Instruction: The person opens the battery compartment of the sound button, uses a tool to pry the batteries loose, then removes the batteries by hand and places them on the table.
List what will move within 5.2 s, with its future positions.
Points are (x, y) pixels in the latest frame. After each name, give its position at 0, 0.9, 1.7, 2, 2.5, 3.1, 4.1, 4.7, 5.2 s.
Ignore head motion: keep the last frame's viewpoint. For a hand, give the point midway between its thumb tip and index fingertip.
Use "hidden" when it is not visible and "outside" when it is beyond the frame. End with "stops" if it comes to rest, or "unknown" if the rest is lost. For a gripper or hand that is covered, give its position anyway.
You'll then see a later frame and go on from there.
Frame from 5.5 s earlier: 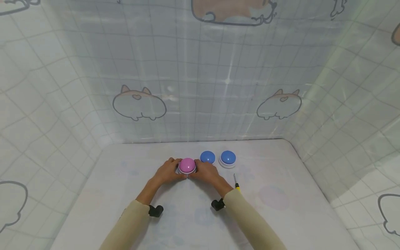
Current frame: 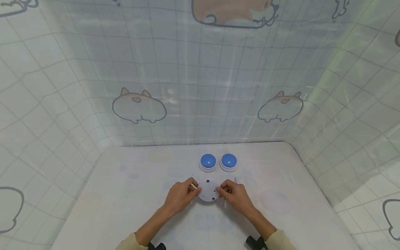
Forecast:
left hand: (194, 191) (195, 189) (194, 193) (195, 195) (199, 195) (202, 195) stops
right hand: (212, 192) (212, 190) (209, 187) (209, 189) (208, 189) (209, 190) (209, 190) (204, 197) (203, 196)

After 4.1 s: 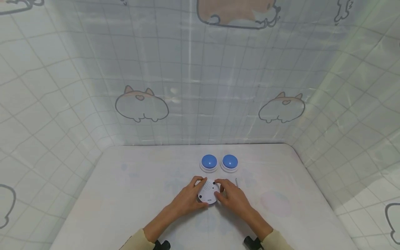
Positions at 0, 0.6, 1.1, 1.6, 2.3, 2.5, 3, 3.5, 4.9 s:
right hand: (210, 190) (204, 196) (203, 195) (204, 195) stops

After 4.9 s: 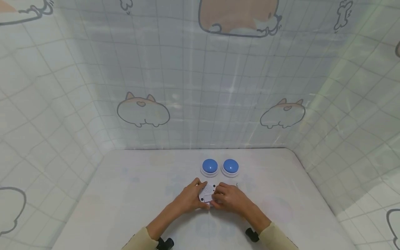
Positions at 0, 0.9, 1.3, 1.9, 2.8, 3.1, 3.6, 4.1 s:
white battery cover: (209, 198) (211, 200) (211, 200) (212, 202) (236, 191) (247, 189) (257, 186) (261, 185)
right hand: (206, 203) (205, 204) (205, 205) (205, 206) (231, 195) (243, 193) (254, 190) (258, 188)

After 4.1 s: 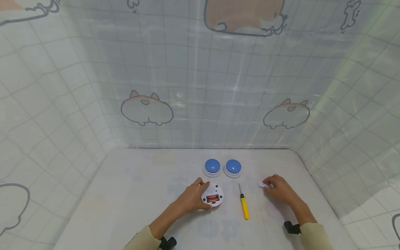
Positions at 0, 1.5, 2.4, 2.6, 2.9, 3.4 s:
yellow-handled screwdriver: (244, 204) (249, 202) (288, 219) (292, 221) (295, 225) (287, 217)
right hand: (260, 189) (238, 210) (246, 202) (246, 198) (244, 198) (240, 197)

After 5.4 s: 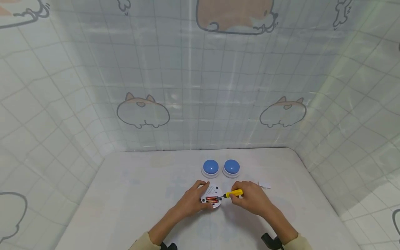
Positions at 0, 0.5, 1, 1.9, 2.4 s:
pink and white sound button: (212, 196) (212, 196) (213, 195) (218, 203) (217, 201)
yellow-handled screwdriver: (232, 194) (231, 194) (230, 193) (237, 200) (236, 199)
left hand: (206, 196) (206, 196) (207, 195) (212, 204) (210, 199)
right hand: (226, 197) (227, 196) (225, 197) (232, 205) (231, 203)

